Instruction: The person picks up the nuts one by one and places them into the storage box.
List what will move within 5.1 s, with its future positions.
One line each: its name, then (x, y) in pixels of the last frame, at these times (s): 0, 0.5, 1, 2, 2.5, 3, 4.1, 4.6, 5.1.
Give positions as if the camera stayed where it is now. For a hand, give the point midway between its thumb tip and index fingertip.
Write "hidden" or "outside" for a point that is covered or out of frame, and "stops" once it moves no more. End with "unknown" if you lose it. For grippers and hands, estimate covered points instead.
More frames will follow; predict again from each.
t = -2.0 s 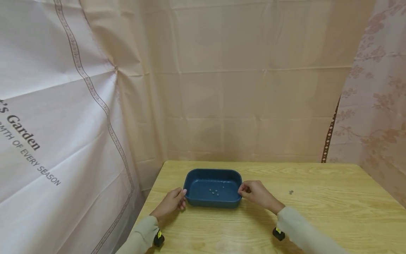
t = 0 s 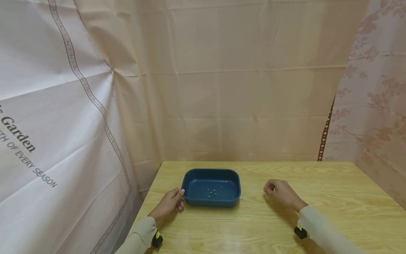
small metal nut: hidden hidden hidden (289, 193) (289, 193) (289, 193) (283, 191) (279, 191) (275, 190)
right hand: (265, 190) (277, 190) (286, 190) (292, 195) (292, 197) (291, 196) (284, 193) (279, 192) (275, 191)

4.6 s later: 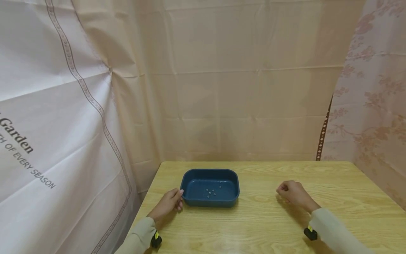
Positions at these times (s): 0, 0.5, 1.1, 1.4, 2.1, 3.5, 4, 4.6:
small metal nut: (277, 190) (273, 190) (267, 189) (265, 188) (259, 187) (248, 187) (243, 187) (240, 187)
right hand: (278, 192) (274, 191) (268, 189) (266, 189) (260, 187) (249, 187) (245, 188) (241, 188)

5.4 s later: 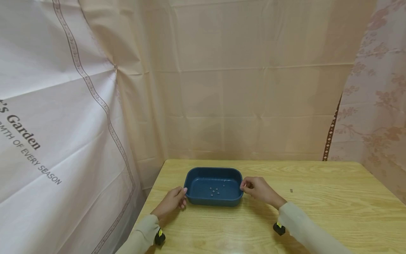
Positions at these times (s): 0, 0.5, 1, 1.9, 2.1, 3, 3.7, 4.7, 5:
small metal nut: (241, 188) (210, 193) stops
right hand: (241, 189) (243, 188) (258, 187) (292, 186) (296, 187) (292, 192) (294, 197) (290, 193) (287, 192)

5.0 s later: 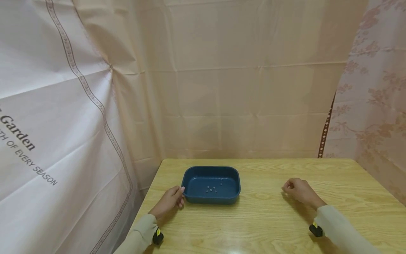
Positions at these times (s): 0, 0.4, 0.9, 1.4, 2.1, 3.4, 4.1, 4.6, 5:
small metal nut: (282, 188) (280, 187) (277, 186) (273, 185) (266, 185) (254, 186) (246, 188) (241, 189) (237, 189)
right hand: (283, 190) (281, 188) (277, 187) (274, 186) (267, 186) (254, 186) (247, 188) (241, 189) (238, 190)

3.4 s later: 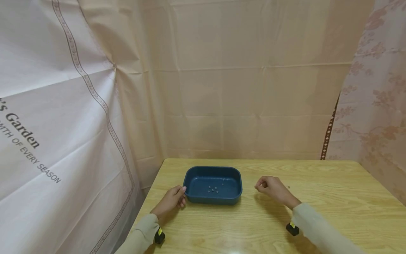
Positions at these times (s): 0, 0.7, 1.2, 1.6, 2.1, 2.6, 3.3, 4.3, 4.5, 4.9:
small metal nut: (256, 187) (248, 188) (243, 189) (239, 190) (238, 191) (216, 187) stops
right hand: (256, 187) (249, 188) (243, 190) (240, 191) (239, 191) (243, 189) (265, 186) (287, 186) (290, 186) (292, 186)

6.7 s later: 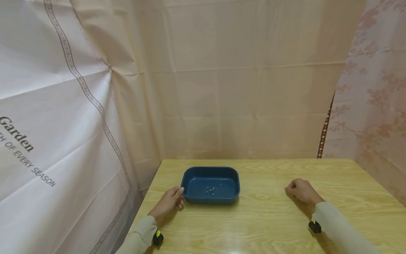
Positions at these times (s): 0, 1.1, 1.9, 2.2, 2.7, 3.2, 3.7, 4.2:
small metal nut: (285, 188) (280, 187) (274, 187) (271, 187) (266, 187) (260, 188) (255, 189) (248, 190)
right hand: (287, 191) (282, 189) (274, 188) (272, 188) (266, 188) (260, 188) (255, 189) (249, 191)

